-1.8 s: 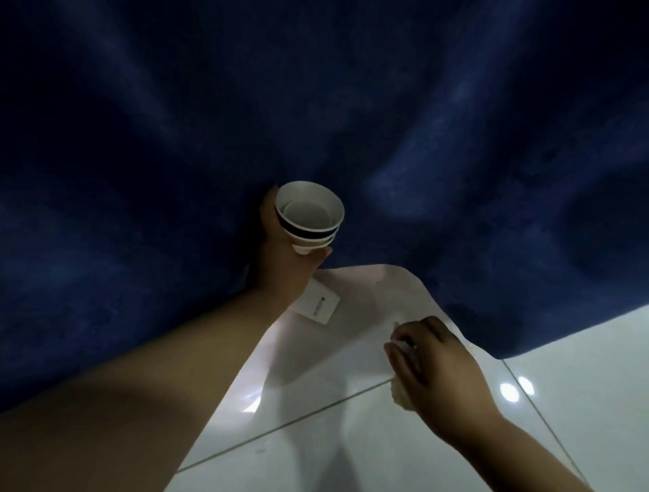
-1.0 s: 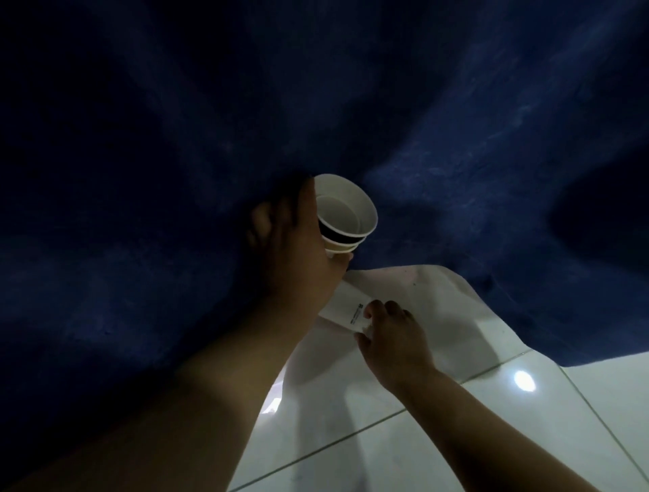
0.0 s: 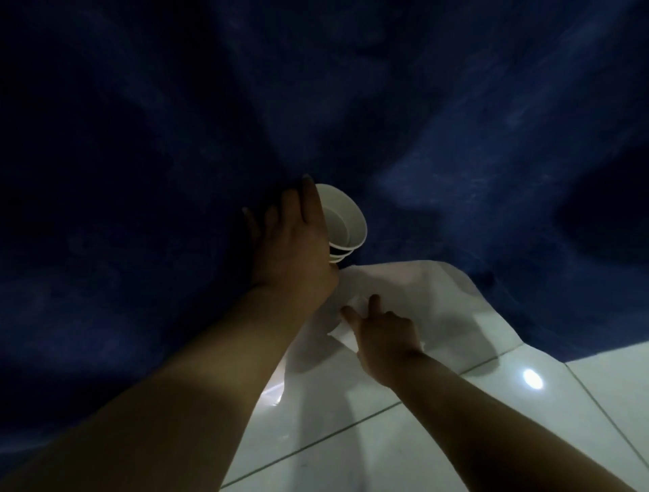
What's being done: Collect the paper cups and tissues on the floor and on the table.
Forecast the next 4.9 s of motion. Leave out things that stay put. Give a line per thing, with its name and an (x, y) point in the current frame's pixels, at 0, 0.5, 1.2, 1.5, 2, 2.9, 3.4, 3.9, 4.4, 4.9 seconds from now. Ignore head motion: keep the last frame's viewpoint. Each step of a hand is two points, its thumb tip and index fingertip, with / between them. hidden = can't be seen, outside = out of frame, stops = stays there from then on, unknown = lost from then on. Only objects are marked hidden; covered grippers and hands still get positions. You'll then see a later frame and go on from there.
stack of paper cups: (343, 223) (475, 276) outside outside outside outside outside outside outside outside
large white paper cup: (350, 327) (496, 379) outside outside outside outside outside outside outside outside
dark blue curtain: (324, 147) (502, 132) outside stops
left hand: (334, 260)/(301, 168) (463, 307)/(446, 203) outside outside outside outside outside outside outside outside
right hand: (360, 343)/(342, 300) (508, 428)/(520, 379) outside outside outside outside outside outside outside outside

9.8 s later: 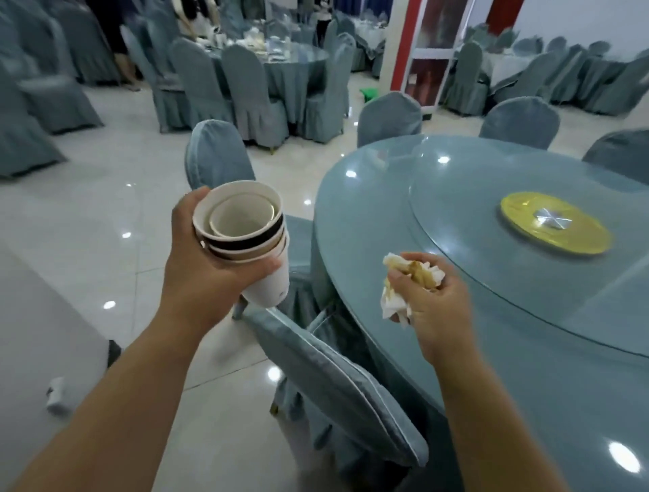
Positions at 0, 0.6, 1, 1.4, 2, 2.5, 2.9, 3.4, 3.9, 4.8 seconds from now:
stack of paper cups: (243, 231) (51, 170) (86, 137) (117, 103) (130, 64) (184, 52) (218, 48) (249, 45) (300, 51) (376, 54)
wad of stained tissues: (408, 284) (196, 199) (191, 152) (202, 123) (192, 90) (223, 74) (243, 66) (263, 65) (309, 66) (385, 61)
large white paper cup: (266, 284) (74, 210) (101, 166) (129, 124) (131, 81) (180, 66) (212, 61) (242, 55) (293, 60) (369, 61)
small white paper cup: (241, 216) (49, 158) (83, 128) (116, 96) (131, 59) (185, 47) (219, 44) (251, 42) (302, 48) (378, 52)
left hand: (289, 267)/(222, 192) (88, 192)/(23, 140) (111, 156)/(64, 113) (137, 120)/(103, 83) (141, 77)/(124, 48) (188, 62)/(184, 38) (219, 57)/(219, 36) (249, 53)/(252, 35) (299, 58)/(305, 42) (375, 59)/(381, 48)
right hand: (389, 272)/(398, 263) (184, 192)/(188, 184) (181, 147)/(185, 141) (194, 120)/(198, 116) (188, 86)/(192, 85) (222, 68)/(226, 69) (242, 62)/(247, 63) (259, 62)/(271, 66) (309, 68)/(313, 61) (385, 63)/(389, 58)

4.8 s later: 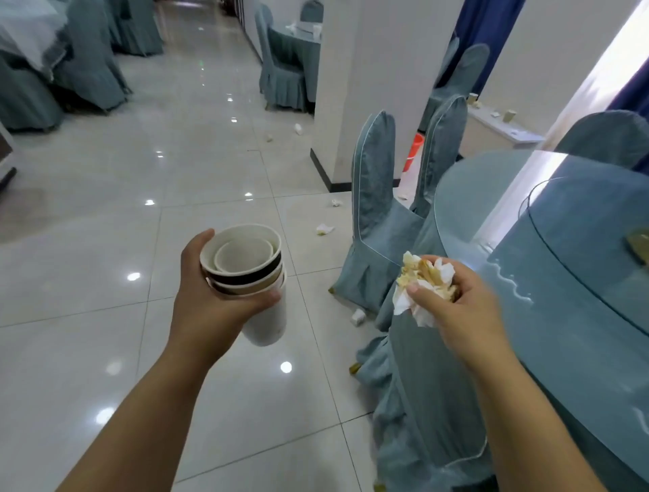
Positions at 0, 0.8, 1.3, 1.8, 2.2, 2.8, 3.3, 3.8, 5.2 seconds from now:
stack of paper cups: (244, 271) (297, 175) (314, 200) (319, 260) (332, 281) (330, 282) (326, 279) (322, 278) (312, 261)
wad of stained tissues: (423, 284) (357, 203) (343, 234) (345, 299) (353, 313) (353, 320) (339, 317) (335, 309) (321, 266)
large white paper cup: (265, 324) (294, 194) (306, 210) (311, 268) hidden hidden hidden hidden hidden
small white paper cup: (243, 256) (299, 169) (318, 197) (321, 259) (333, 280) (331, 281) (327, 278) (323, 276) hidden
small white paper cup: (358, 318) (358, 318) (358, 318) (358, 318) (358, 318) (357, 313) (341, 305) (335, 303) (315, 260)
left hand: (280, 295)/(221, 230) (306, 189)/(295, 157) (316, 210)/(319, 188) (319, 271)/(324, 254) (327, 290)/(337, 273) (323, 291)/(336, 275) (320, 289)/(332, 272) (317, 286)/(328, 269) (311, 268)/(314, 257)
right hand: (407, 286)/(416, 263) (351, 206)/(354, 198) (340, 231)/(343, 232) (347, 297)/(345, 295) (351, 310)/(357, 309) (353, 322)/(365, 310) (339, 306)/(350, 299) (335, 301)/(338, 304) (320, 260)/(321, 262)

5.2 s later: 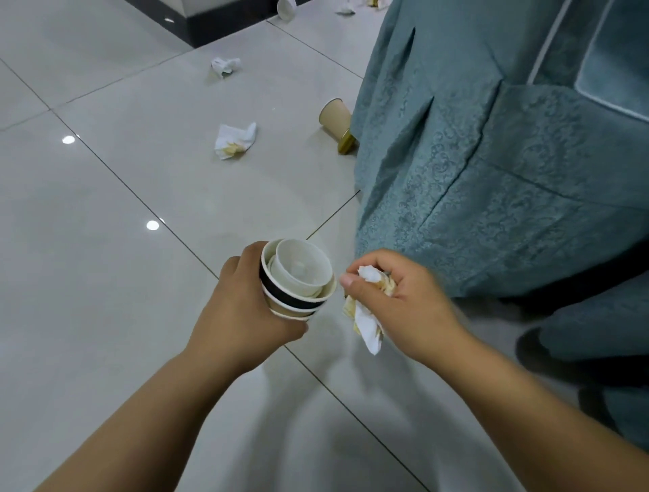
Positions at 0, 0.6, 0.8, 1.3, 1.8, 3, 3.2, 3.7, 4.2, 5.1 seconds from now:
stack of paper cups: (295, 284) (208, 229) (192, 196) (157, 210) (174, 131) (150, 27) outside outside outside outside
wad of stained tissues: (367, 304) (335, 216) (316, 176) (259, 176) (287, 216) (274, 90) outside outside outside outside
large white paper cup: hidden (187, 283) (163, 251) (139, 235) hidden hidden hidden outside outside outside
small white paper cup: (302, 267) outside outside outside outside hidden hidden hidden hidden outside
stained white tissue: (235, 141) (235, 141) (235, 141) (235, 141) (236, 140) outside outside outside outside outside
left hand: (310, 319)/(292, 260) (78, 197)/(40, 141) (28, 139)/outside (75, 93)/(36, 49) outside outside unknown
right hand: (342, 277)/(349, 283) (181, 138)/(205, 150) (137, 74)/(167, 84) (159, 80)/(183, 91) (216, 107)/(224, 97) outside outside outside outside outside

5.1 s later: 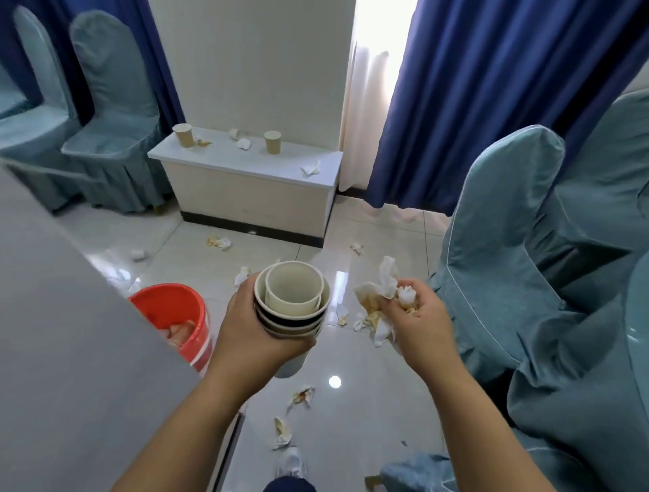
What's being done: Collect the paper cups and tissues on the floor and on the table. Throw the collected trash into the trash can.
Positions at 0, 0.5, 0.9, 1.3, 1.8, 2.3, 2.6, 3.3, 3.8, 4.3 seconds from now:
stack of paper cups: (291, 308) (331, 254) (310, 226) (261, 250) (190, 303) (155, 358) (158, 342) stops
wad of stained tissues: (396, 309) (414, 274) (396, 236) (341, 230) (249, 242) (198, 253) (182, 278) (176, 350) stops
large white paper cup: (291, 363) (323, 296) (306, 262) (269, 283) (229, 316) (190, 349) (169, 329) stops
small white paper cup: (294, 287) (356, 182) (359, 143) (289, 150) (172, 194) (87, 241) hidden hidden hidden hidden
stained white tissue: (376, 292) (407, 209) (407, 160) (333, 152) (207, 163) (133, 182) (117, 210) hidden hidden hidden
left hand: (321, 342)/(289, 273) (369, 216)/(357, 176) (368, 169)/(359, 138) (309, 164)/(290, 149) (197, 200)/(175, 195) (123, 229)/(84, 264) (128, 238)/(118, 265) (152, 256)/(151, 276) (239, 260)/(244, 276) (326, 273)/(333, 286)
right hand: (379, 294)/(383, 290) (408, 214)/(413, 211) (408, 166)/(410, 165) (336, 156)/(337, 155) (214, 166)/(214, 164) (138, 184)/(134, 179) (120, 208)/(118, 210) (126, 245)/(124, 251) (188, 246)/(186, 252) (277, 266)/(273, 275)

